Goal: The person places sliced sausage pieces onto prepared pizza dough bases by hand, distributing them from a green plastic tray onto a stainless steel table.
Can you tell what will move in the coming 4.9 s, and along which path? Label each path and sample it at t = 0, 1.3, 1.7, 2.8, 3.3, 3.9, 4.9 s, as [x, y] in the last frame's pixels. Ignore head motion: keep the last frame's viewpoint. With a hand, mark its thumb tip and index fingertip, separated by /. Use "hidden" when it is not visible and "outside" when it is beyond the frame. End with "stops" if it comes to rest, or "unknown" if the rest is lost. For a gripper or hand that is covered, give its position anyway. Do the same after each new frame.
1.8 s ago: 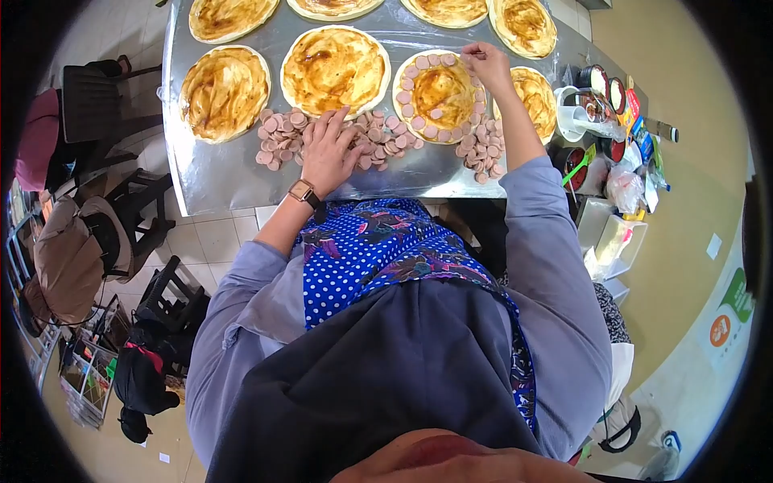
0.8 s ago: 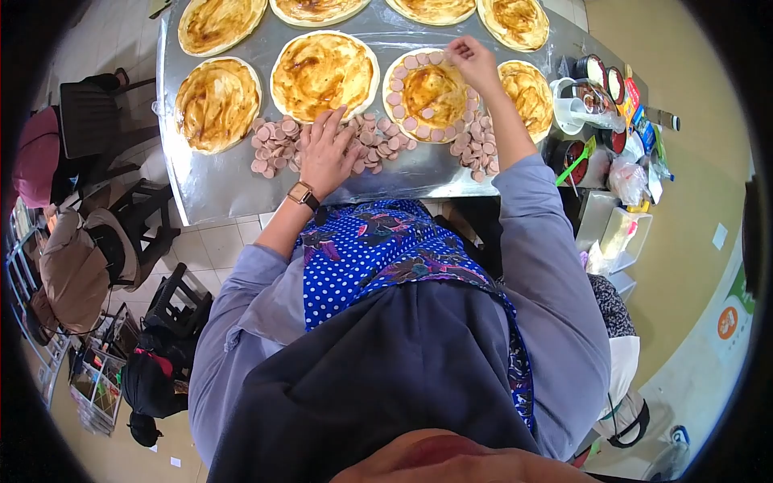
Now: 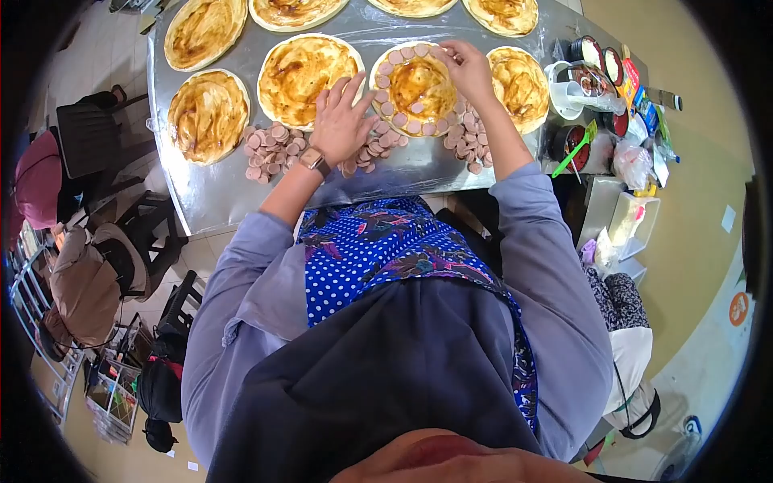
round pink sausage slice: hidden hidden hidden [492, 108] [451, 85] stops
round pink sausage slice: hidden hidden hidden hidden hidden [473, 118] [451, 96]
left hand: [374, 118]/[375, 93] [358, 144]/[360, 119] [360, 147]/[359, 122] [349, 149]/[346, 126] stops
right hand: [442, 56]/[438, 49] [507, 120]/[510, 117] [501, 116]/[506, 114] [494, 120]/[488, 112] [446, 84]/[453, 85] [476, 124]/[478, 118] [454, 139]/[461, 135]

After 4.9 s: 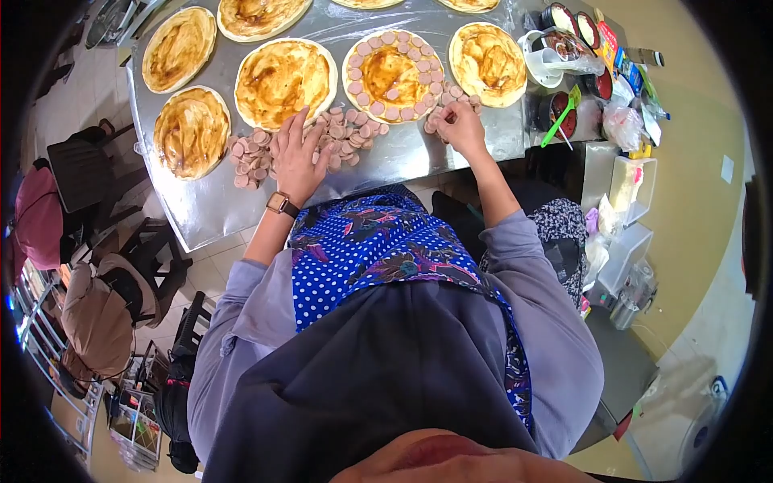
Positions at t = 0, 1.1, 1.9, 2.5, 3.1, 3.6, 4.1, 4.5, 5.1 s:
round pink sausage slice: [443, 116] [421, 108] [403, 98] stops
round pink sausage slice: hidden hidden hidden hidden [443, 99] [394, 90] [377, 95] stops
round pink sausage slice: hidden hidden hidden hidden hidden hidden [462, 122] [413, 91] [368, 75]
left hand: [330, 147]/[323, 124] [333, 147]/[327, 124] [330, 146]/[324, 122] [329, 144]/[322, 122] [327, 143]/[320, 121] [324, 148]/[317, 125] [329, 140]/[324, 117] [324, 145]/[317, 122] [308, 150]/[298, 128]
right hand: [435, 120]/[442, 116] [425, 107]/[429, 107] [403, 97]/[406, 96] [404, 109]/[393, 102] [442, 98]/[446, 98] [392, 92]/[394, 89] [459, 125]/[465, 116] [417, 89]/[413, 82] [368, 74]/[367, 68]

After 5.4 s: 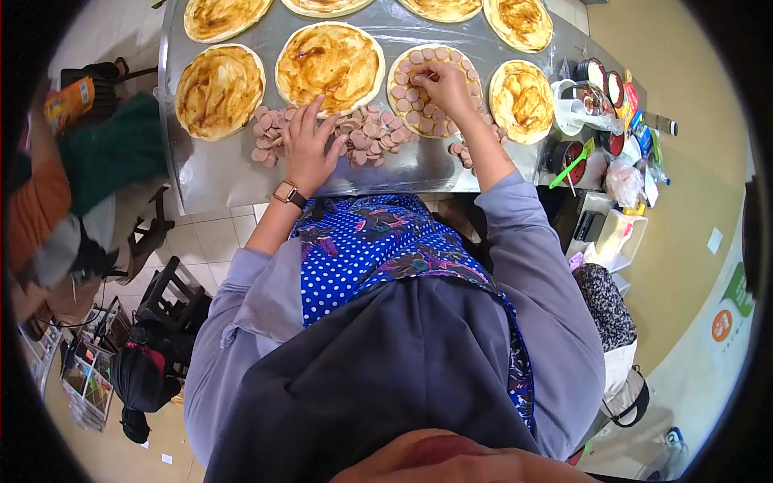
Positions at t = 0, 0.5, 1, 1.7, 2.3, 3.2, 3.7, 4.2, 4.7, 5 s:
round pink sausage slice: hidden hidden hidden hidden hidden hidden hidden [473, 135] [445, 67] [437, 65]
left hand: [341, 139]/[337, 115] [344, 139]/[341, 113] [345, 139]/[341, 115] [367, 131]/[370, 106] [417, 104]/[418, 78] [437, 90]/[441, 65] [435, 89]/[441, 65] [415, 103]/[422, 80] [396, 116]/[400, 93] [376, 119]/[382, 96]
right hand: [416, 80]/[415, 72] [425, 67]/[429, 63] [418, 80]/[421, 75] [440, 64]/[443, 64] [436, 85]/[424, 72] [470, 93]/[459, 73] [476, 94]/[471, 81] [468, 138]/[474, 140] [447, 66]/[449, 62] [446, 66]/[444, 60]

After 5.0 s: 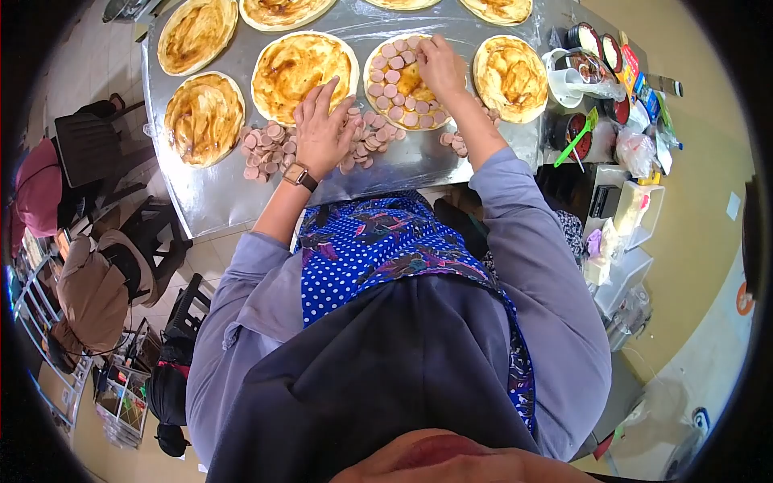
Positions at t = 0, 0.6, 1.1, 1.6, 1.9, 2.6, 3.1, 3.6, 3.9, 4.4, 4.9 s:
round pink sausage slice: hidden hidden [479, 121] [484, 121] [431, 80] [427, 63] [428, 64] hidden hidden hidden hidden
round pink sausage slice: hidden hidden hidden [462, 148] [447, 144] [409, 120] [402, 82] hidden hidden hidden hidden
left hand: [353, 123]/[355, 98] [357, 127]/[356, 103] [420, 151]/[429, 142] [447, 155]/[452, 148] [436, 157]/[444, 152] [397, 114]/[406, 111] [405, 84]/[406, 79] [417, 68]/[421, 61] [406, 81]/[427, 70] [404, 79]/[425, 64] [328, 101]/[341, 82]
right hand: [420, 55]/[417, 49] [428, 75]/[420, 60] [475, 125]/[484, 124] [483, 119]/[486, 113] [435, 77]/[436, 71] [425, 65]/[429, 55] [434, 78]/[435, 74] [443, 80]/[434, 72] [482, 96]/[480, 89] [475, 152]/[480, 138] [476, 155]/[479, 149]

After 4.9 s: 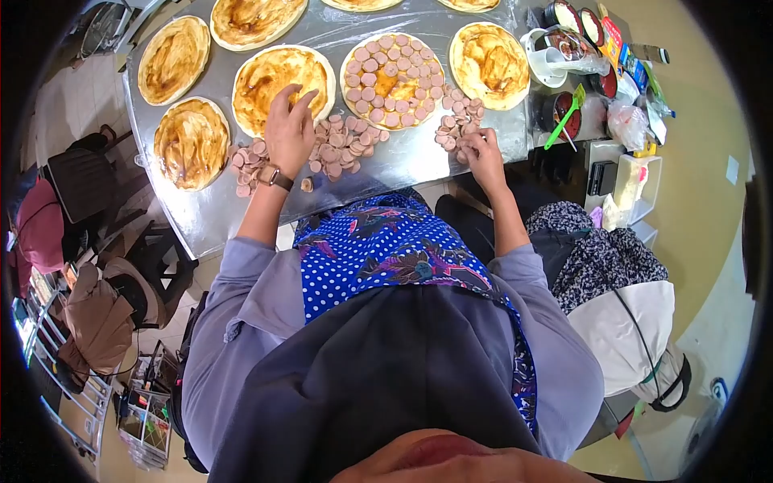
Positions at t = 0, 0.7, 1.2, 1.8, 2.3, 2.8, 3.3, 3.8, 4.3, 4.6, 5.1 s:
round pink sausage slice: [464, 142] [403, 81] [408, 85] hidden hidden hidden hidden hidden hidden hidden hidden
round pink sausage slice: hidden hidden [469, 150] [402, 93] [384, 83] stops
round pink sausage slice: hidden hidden hidden hidden hidden [453, 99] [418, 100] [399, 94] [397, 92] [397, 92] hidden
round pink sausage slice: hidden hidden hidden hidden hidden hidden hidden hidden [468, 126] [436, 95] [396, 81]
left hand: [306, 113]/[316, 93] [306, 133]/[310, 114] [300, 140]/[303, 120] [310, 136]/[314, 118] [291, 154]/[291, 136] [303, 142]/[306, 124] [321, 135]/[327, 116] [316, 140]/[321, 121] [322, 132]/[327, 113] [326, 136]/[332, 116] [310, 143]/[312, 125]
right hand: [463, 147]/[465, 140] [410, 82]/[412, 78] [467, 149]/[474, 151] [403, 96]/[407, 90] [385, 85]/[390, 81] [453, 100]/[455, 94] [418, 102]/[422, 96] [409, 108]/[406, 100] [467, 126]/[472, 122] [435, 102]/[437, 96] [398, 80]/[401, 75]

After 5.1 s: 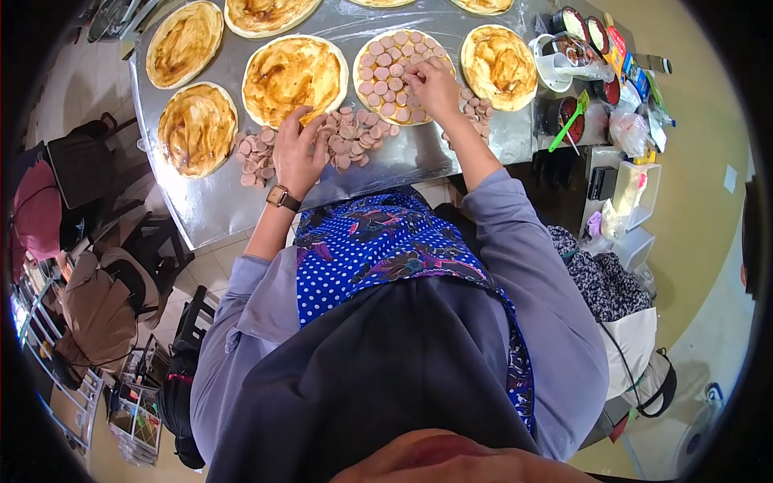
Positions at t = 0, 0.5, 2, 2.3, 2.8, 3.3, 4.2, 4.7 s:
round pink sausage slice: hidden hidden hidden hidden [337, 117] [328, 94] stops
round pink sausage slice: hidden hidden hidden hidden hidden [304, 147] [300, 103] [303, 90]
left hand: [322, 133]/[325, 115] [326, 130]/[332, 110] [306, 141]/[308, 122] [290, 149]/[291, 135] [317, 154]/[314, 143] [306, 149]/[301, 142] [299, 103]/[296, 100] [307, 90]/[301, 86]
right hand: [410, 76]/[414, 71] [420, 69]/[423, 67] [421, 87]/[423, 84] [387, 100]/[391, 97] [337, 122]/[339, 118] [344, 105]/[329, 95] [334, 72]/[332, 66] [328, 57]/[331, 53]

